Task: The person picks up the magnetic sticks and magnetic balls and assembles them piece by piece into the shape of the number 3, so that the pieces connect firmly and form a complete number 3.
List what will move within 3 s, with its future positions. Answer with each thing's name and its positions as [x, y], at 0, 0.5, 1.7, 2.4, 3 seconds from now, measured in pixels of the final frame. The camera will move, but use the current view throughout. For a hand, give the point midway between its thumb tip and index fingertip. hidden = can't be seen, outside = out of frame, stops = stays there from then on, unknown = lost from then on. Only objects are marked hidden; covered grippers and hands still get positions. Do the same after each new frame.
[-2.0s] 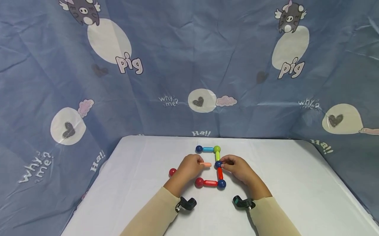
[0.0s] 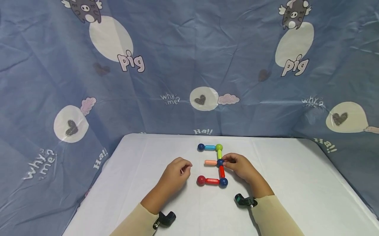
red magnetic ball: [175, 170] [175, 170] [175, 171] [186, 163] [199, 162]
left hand: [186, 167] [169, 162] [173, 171] [185, 164] [197, 162]

